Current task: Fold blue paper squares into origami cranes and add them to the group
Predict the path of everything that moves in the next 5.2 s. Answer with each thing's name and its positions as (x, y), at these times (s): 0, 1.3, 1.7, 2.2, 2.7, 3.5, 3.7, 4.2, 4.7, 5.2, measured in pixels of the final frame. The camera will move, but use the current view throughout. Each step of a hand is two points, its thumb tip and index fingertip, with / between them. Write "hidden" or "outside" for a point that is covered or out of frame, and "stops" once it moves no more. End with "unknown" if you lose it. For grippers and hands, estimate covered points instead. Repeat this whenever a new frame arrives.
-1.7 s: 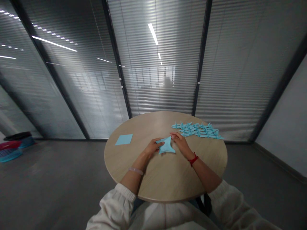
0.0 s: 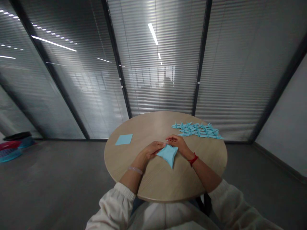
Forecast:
partly folded blue origami paper: (168, 154) (164, 151) (159, 140) (164, 135) (165, 134) (164, 140) (164, 140) (163, 140) (161, 141) (162, 137)
left hand: (166, 146)/(165, 150) (166, 141)/(165, 143) (156, 133)/(153, 137) (158, 134)/(158, 132) (162, 137)/(161, 131) (160, 135)/(161, 139) (161, 136)/(161, 136) (160, 136)/(160, 133) (160, 135)/(160, 132) (160, 134)/(157, 129)
right hand: (167, 143)/(166, 140) (166, 144)/(167, 146) (164, 147)/(164, 141) (171, 136)/(171, 135) (173, 135)/(173, 133) (171, 135)/(172, 142) (170, 136)/(171, 142) (168, 139)/(167, 133) (166, 142)/(165, 137) (168, 140)/(166, 136)

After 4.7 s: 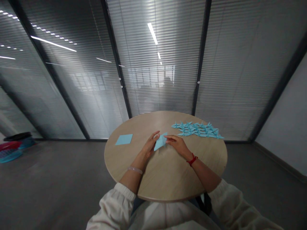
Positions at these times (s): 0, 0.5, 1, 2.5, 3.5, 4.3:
partly folded blue origami paper: (161, 141) (162, 137) (165, 136) stops
right hand: (166, 142)/(164, 137) (168, 140)/(166, 136) (170, 137)/(169, 134) (172, 135)/(171, 133) (169, 138)/(167, 136) (170, 138)/(168, 135)

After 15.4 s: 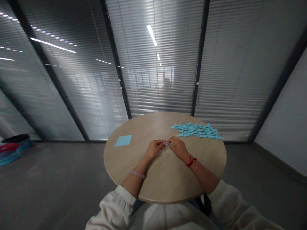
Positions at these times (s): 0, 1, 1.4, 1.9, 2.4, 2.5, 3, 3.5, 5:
left hand: (167, 144)/(168, 143) (163, 139)/(165, 139) (165, 142)/(165, 140) (164, 139)/(165, 138) (165, 141)/(165, 141) stops

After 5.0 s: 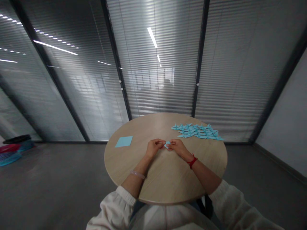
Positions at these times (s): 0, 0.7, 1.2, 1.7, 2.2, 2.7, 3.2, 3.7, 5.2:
left hand: (166, 143)/(166, 143) (166, 142)/(165, 143) (169, 146)/(167, 148) (169, 146)/(167, 149) (170, 149)/(168, 152) (170, 149)/(168, 151) (168, 143)/(166, 147) (165, 141)/(164, 144) (166, 140)/(166, 143)
right hand: (166, 146)/(168, 146) (166, 145)/(168, 145) (169, 141)/(169, 142) (167, 144)/(166, 145) (166, 145)/(167, 147) (167, 144)/(167, 147) (167, 144)/(168, 147) (167, 144)/(168, 148) (165, 148)/(165, 152)

